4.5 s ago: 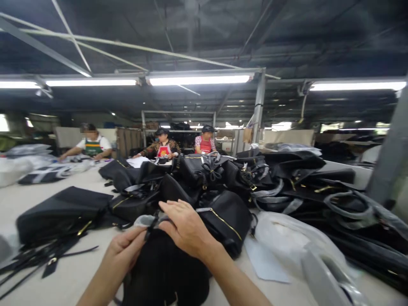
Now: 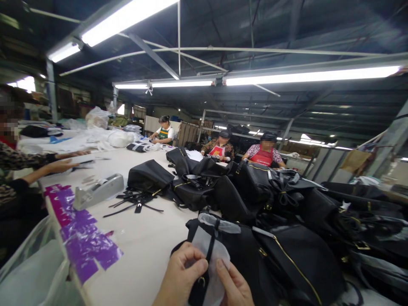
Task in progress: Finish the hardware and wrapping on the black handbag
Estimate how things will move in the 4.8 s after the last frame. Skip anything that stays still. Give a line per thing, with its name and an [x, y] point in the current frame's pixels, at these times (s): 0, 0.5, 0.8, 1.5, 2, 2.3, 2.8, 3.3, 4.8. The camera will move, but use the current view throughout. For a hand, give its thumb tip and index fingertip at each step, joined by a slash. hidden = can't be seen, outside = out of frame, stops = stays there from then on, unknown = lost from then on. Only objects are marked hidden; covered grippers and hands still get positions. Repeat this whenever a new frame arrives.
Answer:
black handbag: [222, 259] [222, 262] [222, 266] [220, 263] [219, 266] stops
translucent white wrapping sheet: [210, 264] [207, 269] [208, 281] [211, 280] [208, 283] [206, 283] [207, 284] [207, 286] [204, 289]
left hand: [207, 262]/[205, 270] [201, 266]/[199, 251] [202, 264]/[196, 250] [201, 295]/[203, 277] [195, 296]/[199, 286] unknown
right hand: [216, 260]/[208, 256] [209, 260]/[204, 253] [207, 259]/[203, 254] [208, 258]/[205, 257] [207, 262]/[208, 250] [209, 257]/[212, 245] [209, 257]/[211, 247] [210, 257]/[211, 246] [208, 267]/[196, 271]

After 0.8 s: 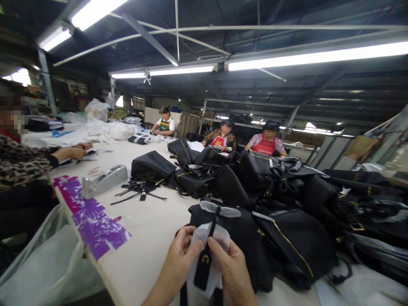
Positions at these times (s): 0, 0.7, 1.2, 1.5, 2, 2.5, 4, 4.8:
translucent white wrapping sheet: [209, 257] [212, 255] [209, 258] [208, 258] [208, 259] [209, 261] [206, 263] [205, 264]
left hand: [203, 243]/[198, 231] [203, 268]/[205, 254] [197, 269]/[202, 261] unknown
right hand: [208, 238]/[205, 234] [209, 237]/[207, 237] [208, 241]/[210, 231] [210, 237]/[212, 226] [210, 236]/[212, 228] [211, 236]/[212, 228] [209, 245]/[198, 249] [209, 246]/[202, 262]

